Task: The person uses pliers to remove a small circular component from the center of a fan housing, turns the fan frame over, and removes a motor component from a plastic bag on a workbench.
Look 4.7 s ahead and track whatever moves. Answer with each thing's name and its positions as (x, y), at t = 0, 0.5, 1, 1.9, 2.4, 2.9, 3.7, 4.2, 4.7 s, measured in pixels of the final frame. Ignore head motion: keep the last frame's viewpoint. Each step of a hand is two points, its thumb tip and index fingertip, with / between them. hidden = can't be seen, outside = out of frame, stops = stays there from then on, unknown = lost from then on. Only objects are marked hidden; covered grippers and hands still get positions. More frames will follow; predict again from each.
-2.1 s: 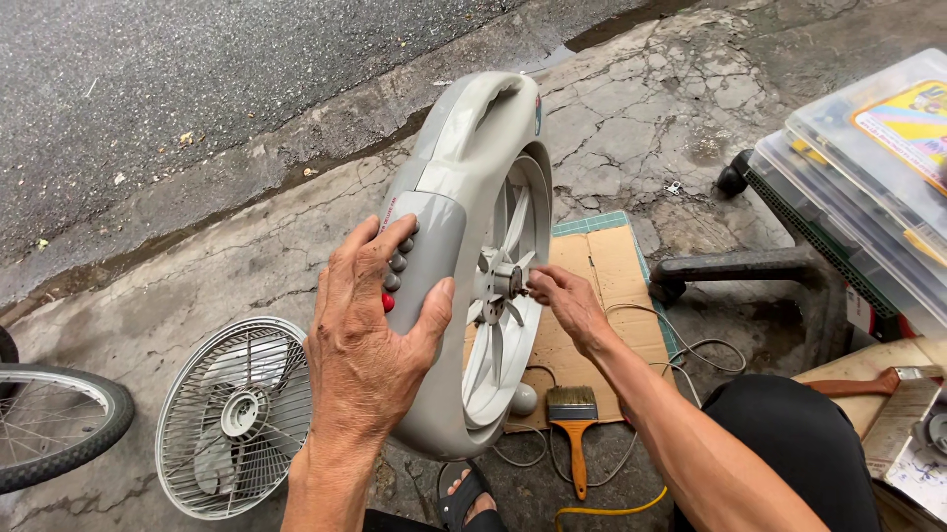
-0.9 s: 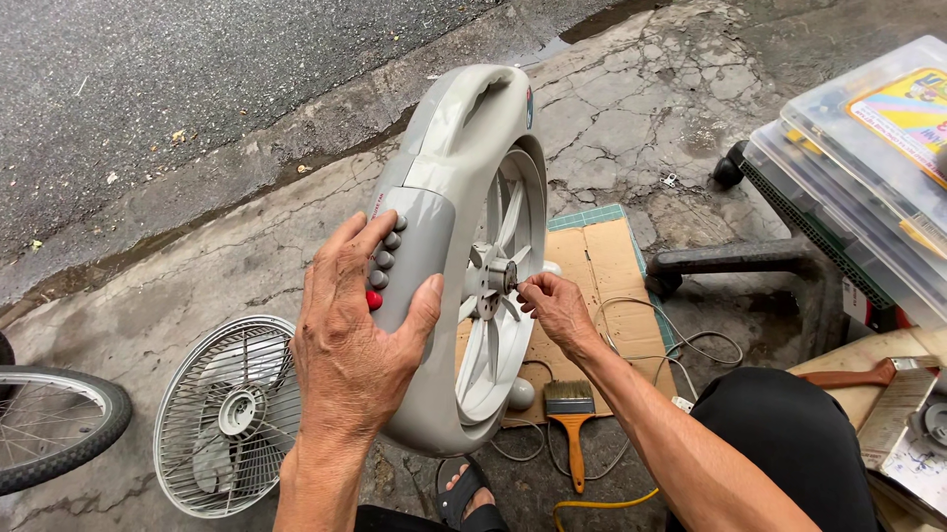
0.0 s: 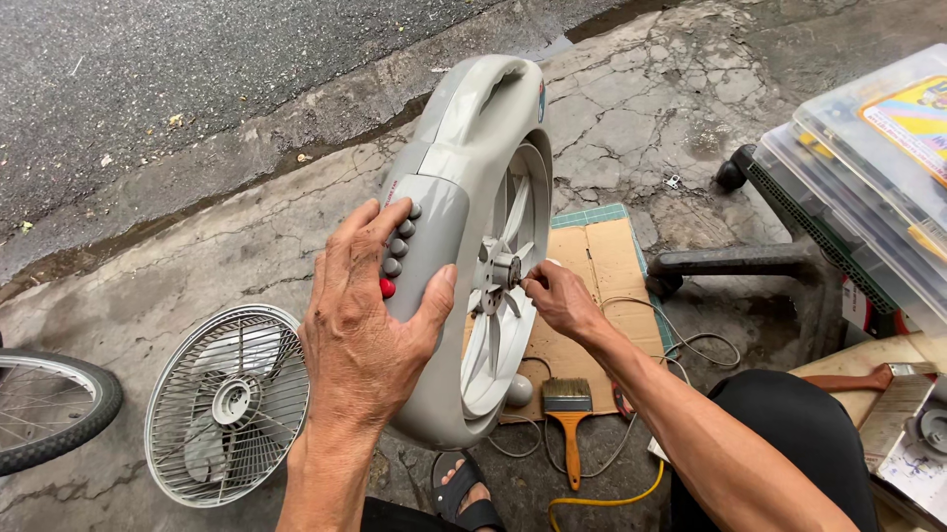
grey plastic fan housing: (469, 254) (471, 250) (459, 233) (436, 267) (429, 270) stops
red and black pliers: hidden (625, 379) (610, 356) (557, 310) (558, 312) (555, 314) (555, 311) (556, 311) (542, 318)
right hand: (526, 279)/(529, 291) (602, 305)/(597, 328) (613, 376)/(622, 366) (561, 327)/(560, 310) (569, 328)/(564, 300) (573, 330)/(560, 301) (568, 323)/(560, 297) (569, 323)/(559, 295) (553, 334)/(547, 307)

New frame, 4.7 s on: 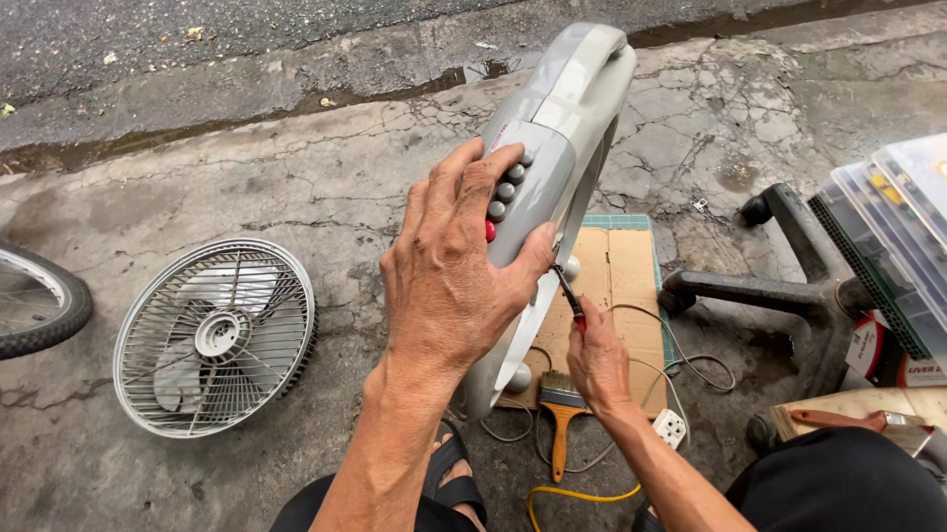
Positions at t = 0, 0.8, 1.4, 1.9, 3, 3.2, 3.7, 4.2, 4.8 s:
red and black pliers: (576, 307) (563, 306) (564, 308) (569, 304) (591, 315) (592, 314) (591, 315) (595, 310) (696, 310)
right hand: (578, 326)/(578, 298) (555, 320)/(565, 302) (555, 314)/(557, 318) (559, 310)/(559, 330) (575, 314)/(582, 328) (574, 313)/(581, 331) (573, 314)/(585, 338) (578, 318)/(601, 337) (673, 304)/(668, 335)

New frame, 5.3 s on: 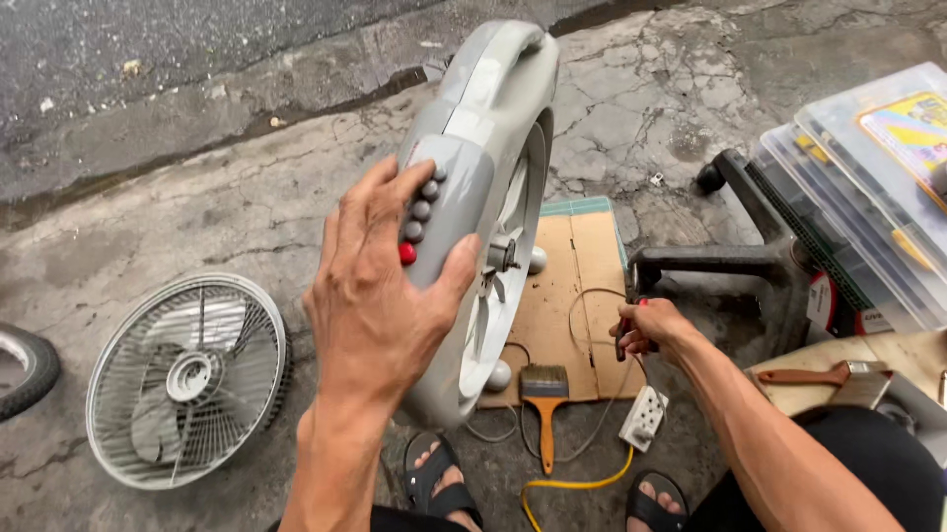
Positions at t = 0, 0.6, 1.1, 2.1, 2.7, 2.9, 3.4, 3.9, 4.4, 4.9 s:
grey plastic fan housing: (469, 229) (478, 208) (453, 223) (437, 236) stops
red and black pliers: (632, 307) (641, 339) (541, 322) (528, 331) (537, 327) (537, 325) (542, 312) (555, 316) (546, 306) (546, 305)
left hand: (464, 247)/(425, 165) (468, 244)/(427, 161) (459, 252)/(411, 174) stops
right hand: (620, 307)/(617, 326) (639, 330)/(617, 345) (534, 331)/(533, 361) (513, 314)/(507, 329) (520, 317)/(520, 331) (520, 314)/(520, 331) (529, 319)/(540, 339) (541, 307)/(540, 345) (537, 317)/(552, 335) (536, 316)/(554, 327)

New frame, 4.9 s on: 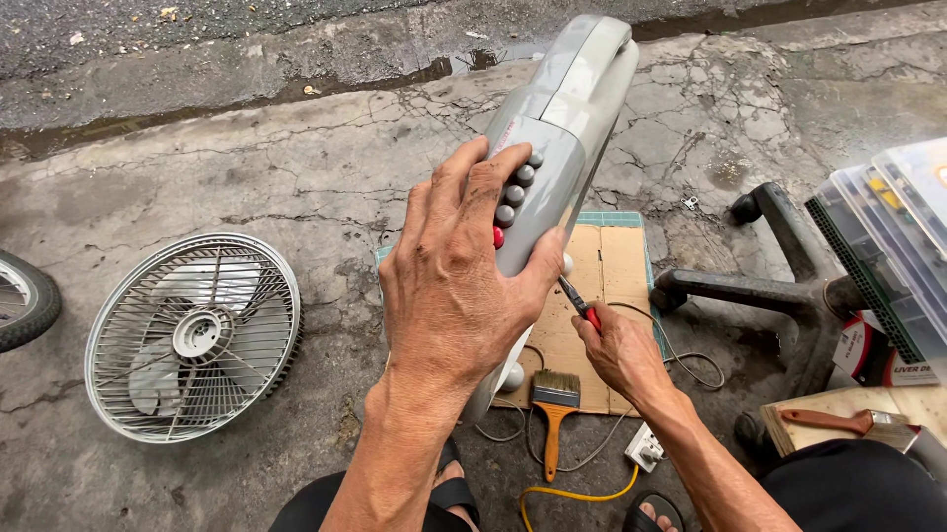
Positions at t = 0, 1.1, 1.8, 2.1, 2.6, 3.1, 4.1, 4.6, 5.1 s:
grey plastic fan housing: (539, 217) (537, 215) (531, 217) (533, 215) (552, 217) (560, 214) (551, 229) stops
red and black pliers: (584, 310) (590, 256) (586, 256) (607, 267) (690, 308) (675, 360) (581, 318) stops
right hand: (574, 320)/(589, 333) (567, 265)/(574, 261) (561, 261)/(571, 260) (581, 271)/(588, 266) (701, 282)/(687, 291) (676, 347)/(682, 348) (582, 328)/(565, 324) (585, 332)/(574, 337) (581, 330)/(583, 336)

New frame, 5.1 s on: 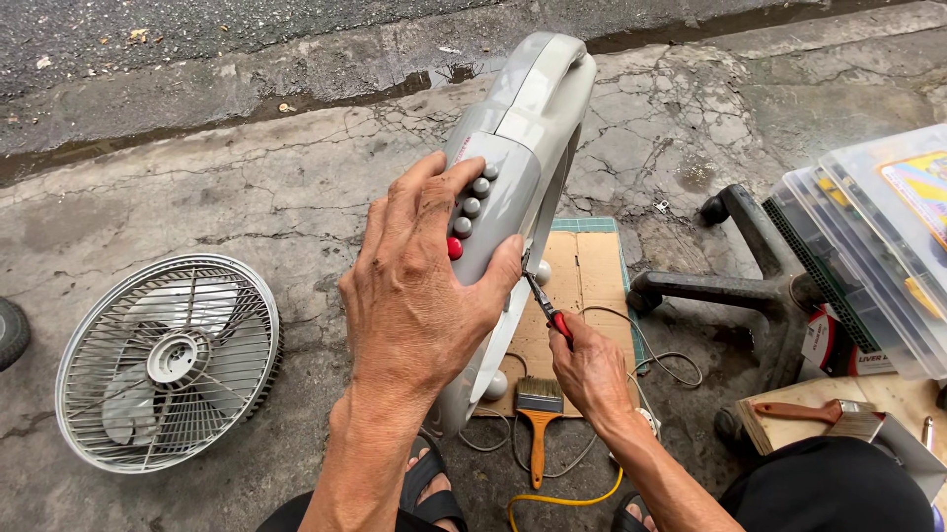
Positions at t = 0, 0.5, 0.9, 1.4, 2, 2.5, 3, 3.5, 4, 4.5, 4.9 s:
grey plastic fan housing: (507, 232) (505, 229) (508, 231) (505, 230) (506, 233) (487, 235) (467, 248) (460, 240) (451, 232) (444, 229) (481, 209)
red and black pliers: (555, 316) (551, 317) (553, 322) (548, 319) (572, 315) (660, 330) (662, 341) (646, 361) (656, 367) stops
left hand: (510, 247)/(476, 162) (512, 244)/(478, 164) (512, 247)/(478, 164) (512, 246)/(478, 163) (512, 244)/(475, 160) (517, 243)/(484, 160) (513, 253)/(485, 164) (522, 252)/(490, 162) (515, 248)/(483, 164) (539, 246)/(544, 202) outside
right hand: (555, 330)/(557, 337) (546, 332)/(543, 341) (552, 338)/(550, 335) (548, 333)/(549, 326) (573, 328)/(571, 323) (659, 327)/(653, 333) (666, 321)/(644, 329) (641, 372)/(631, 383) (724, 341)/(702, 356) (875, 322)/(818, 321) outside

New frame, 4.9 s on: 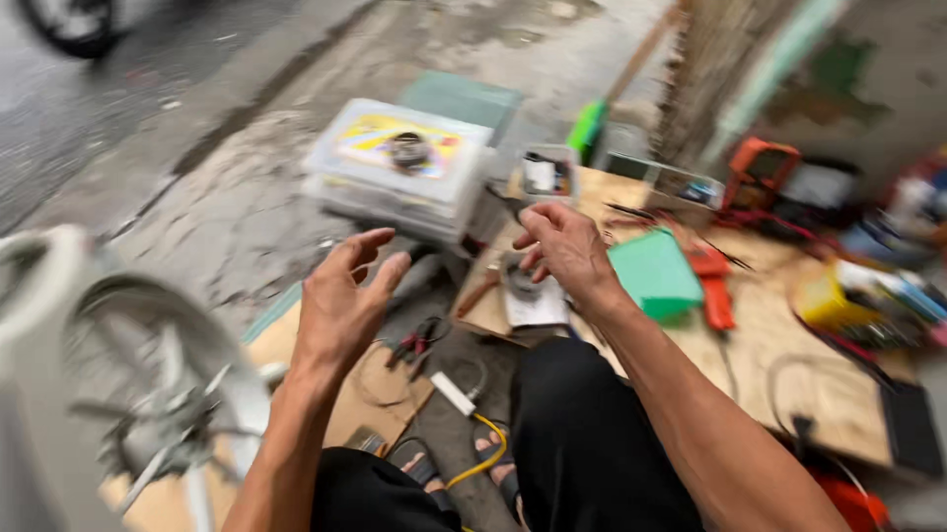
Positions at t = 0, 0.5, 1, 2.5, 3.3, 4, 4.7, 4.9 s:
clear plastic bag with small motor part: hidden hidden hidden (922, 376) (546, 264) (536, 262) (539, 267) (535, 270)
left hand: (403, 269)/(390, 241) (713, 245)/(690, 228) outside/(910, 370) (936, 331)/(872, 342) (555, 280)/(524, 253) (544, 284)/(528, 248) (547, 281)/(523, 251) (551, 271)/(507, 258)
right hand: (523, 220)/(516, 224) (762, 297)/(749, 292) outside outside (575, 260)/(562, 241) (550, 233)/(537, 230) stops

